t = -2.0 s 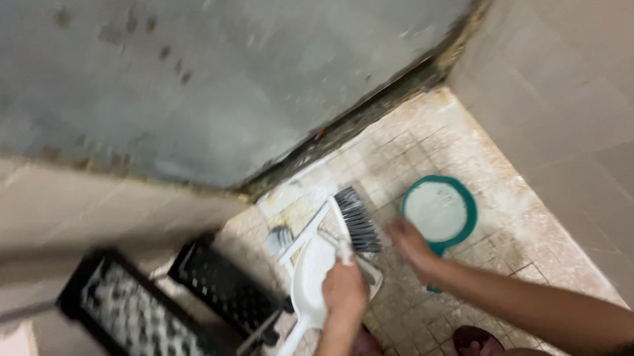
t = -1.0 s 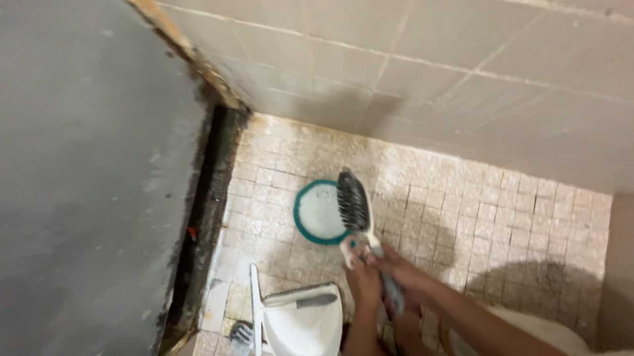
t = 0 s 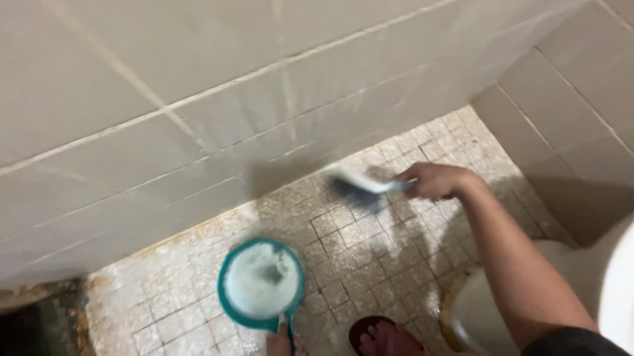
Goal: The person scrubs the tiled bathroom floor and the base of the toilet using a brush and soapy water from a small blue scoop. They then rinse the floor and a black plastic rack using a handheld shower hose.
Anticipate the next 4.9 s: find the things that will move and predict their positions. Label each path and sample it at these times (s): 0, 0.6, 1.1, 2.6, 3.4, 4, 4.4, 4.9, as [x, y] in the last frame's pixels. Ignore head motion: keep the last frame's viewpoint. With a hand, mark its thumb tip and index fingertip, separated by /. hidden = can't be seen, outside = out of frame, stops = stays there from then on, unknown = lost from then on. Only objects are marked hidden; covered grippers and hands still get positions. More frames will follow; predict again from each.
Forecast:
white scrub brush with dark bristles: [365, 188] [438, 177] [387, 193] [332, 243] [325, 272] [301, 229] [294, 231] [311, 253]
teal plastic water scoop: [262, 284] [324, 230] [311, 236] [219, 309] [220, 306] [226, 295] [227, 296] [223, 300]
left hand: [280, 317]/[291, 325] [312, 265]/[315, 273] [303, 276]/[308, 286] [235, 344]/[242, 351] [235, 352]/[237, 350] [240, 337]/[242, 341] [241, 338]/[239, 342] [239, 337]/[247, 346]
right hand: [409, 198]/[398, 186] [443, 203]/[445, 208] [415, 221]/[420, 235] [372, 258]/[390, 275] [362, 267]/[354, 254] [341, 248]/[336, 232] [331, 244]/[327, 233] [358, 255]/[367, 254]

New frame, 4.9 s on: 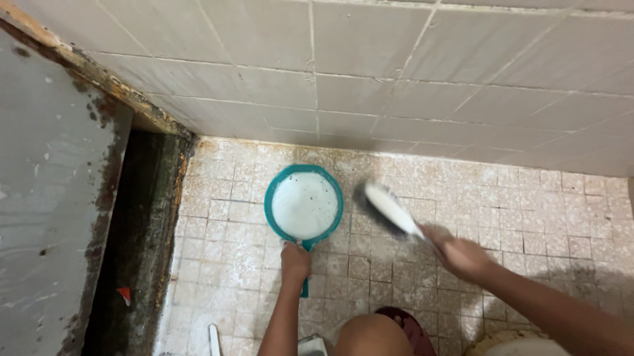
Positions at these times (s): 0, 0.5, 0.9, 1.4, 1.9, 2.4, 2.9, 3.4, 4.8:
white scrub brush with dark bristles: [391, 212] [445, 224] [465, 209] [411, 187] [460, 187] [485, 190] [484, 197] [474, 204] [551, 206]
teal plastic water scoop: [304, 205] [326, 206] [345, 190] [370, 192] [380, 190] [370, 186] [376, 188] stops
left hand: [299, 241]/[300, 252] [319, 246]/[316, 249] [330, 226]/[328, 226] [347, 218]/[344, 217] [349, 219]/[347, 220] [348, 215]/[344, 222] [350, 216]/[346, 220] [351, 212]/[345, 219] [354, 211]/[348, 219]
right hand: [440, 235]/[440, 243] [488, 250]/[477, 243] [502, 232]/[504, 245] [452, 217]/[439, 196] [503, 224]/[492, 200] [517, 222]/[518, 226] [517, 237]/[517, 254] [512, 246]/[511, 253] [555, 233]/[555, 242]

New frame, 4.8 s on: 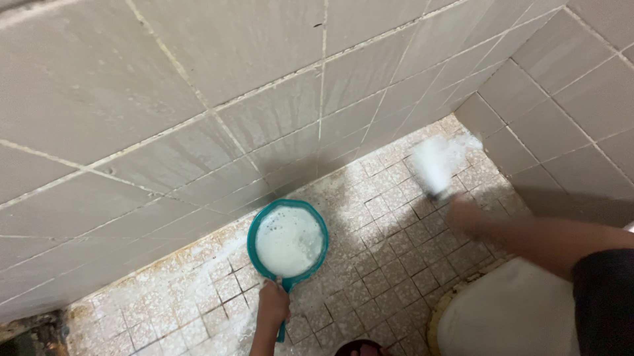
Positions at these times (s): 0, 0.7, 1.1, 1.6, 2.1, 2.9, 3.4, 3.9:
white scrub brush with dark bristles: [433, 171] [434, 173] [412, 170] [351, 216] [436, 178] [411, 210] [432, 184] [396, 183]
left hand: [280, 279]/[279, 290] [277, 279]/[277, 291] [277, 280]/[277, 293] [278, 280]/[278, 292] [274, 282]/[274, 295] [280, 281]/[283, 290] [293, 280]/[295, 293] [295, 276]/[298, 287]
right hand: [448, 193]/[454, 198] [437, 206]/[443, 211] [452, 189]/[459, 199] [406, 243]/[410, 230] [441, 209]/[449, 198] [416, 240]/[422, 227] [402, 220]/[416, 215] [400, 231]/[410, 225]

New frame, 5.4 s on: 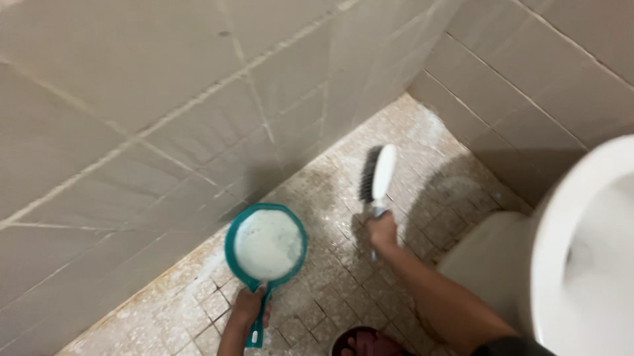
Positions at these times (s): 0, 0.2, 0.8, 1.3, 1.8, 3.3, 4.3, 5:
white scrub brush with dark bristles: [379, 179] [340, 191] [343, 229] [510, 237] [559, 297] outside [423, 226] [420, 231]
teal plastic water scoop: [266, 245] [267, 246] [280, 239] [363, 270] [448, 290] outside [333, 266] [337, 264]
left hand: [263, 284]/[268, 299] [257, 290]/[260, 304] [295, 310]/[290, 315] outside outside outside [281, 277]/[284, 270] [307, 294]/[337, 261]
right hand: [372, 220]/[377, 218] [341, 238]/[345, 235] [368, 293]/[368, 285] outside/[552, 355] outside outside [419, 253]/[413, 254] [417, 270]/[425, 256]

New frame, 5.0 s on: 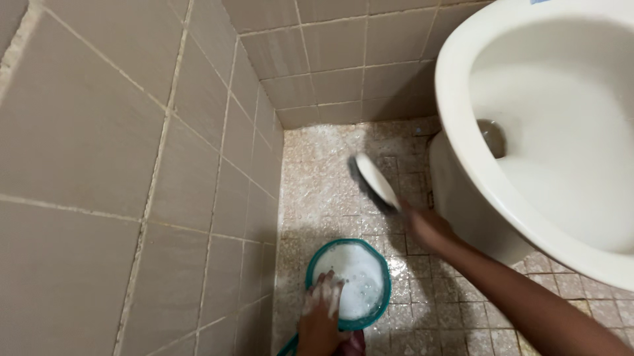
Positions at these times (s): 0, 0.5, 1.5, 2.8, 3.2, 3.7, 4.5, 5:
white scrub brush with dark bristles: [375, 184] [390, 181] [368, 188] [387, 177] [392, 179] [405, 179] [377, 223] [373, 177]
left hand: [350, 335]/[342, 280] [349, 330]/[347, 309] unknown
right hand: [406, 215]/[401, 198] [406, 214]/[405, 192] [392, 218]/[385, 212] [409, 211]/[407, 208] [420, 212]/[418, 210] [421, 220]/[425, 210] [410, 283]/[397, 237] [396, 212]/[391, 221]

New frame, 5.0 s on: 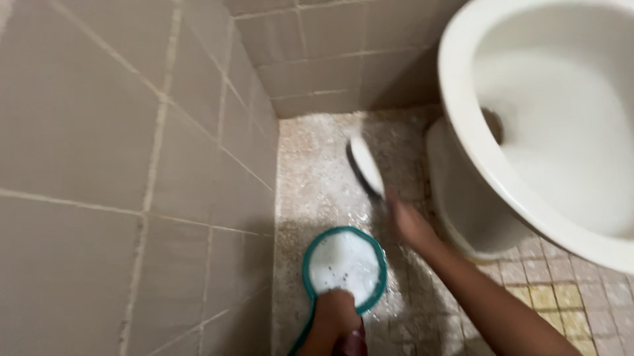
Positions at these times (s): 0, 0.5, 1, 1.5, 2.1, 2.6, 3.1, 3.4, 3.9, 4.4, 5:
white scrub brush with dark bristles: [366, 169] [363, 144] [409, 200] [414, 201] [412, 196] [408, 190] [388, 184] [379, 156] [390, 189] [400, 159] [358, 166]
left hand: [353, 315]/[349, 310] [363, 314]/[351, 308] [362, 193]/[347, 169] [364, 166]/[354, 147] [371, 183]/[366, 161] [369, 171]/[356, 150] [366, 200]/[352, 171] [352, 203]/[348, 173] [352, 207]/[349, 176] [349, 197]/[353, 182] [332, 241]/[315, 224]
right hand: [390, 203]/[385, 212] [382, 168]/[387, 168] [428, 248]/[433, 228] [432, 253]/[440, 228] [429, 245]/[436, 222] [428, 240]/[435, 213] [420, 224]/[416, 205] [400, 191]/[400, 178] [420, 218]/[417, 205] [412, 194]/[415, 181] [385, 210]/[386, 202]

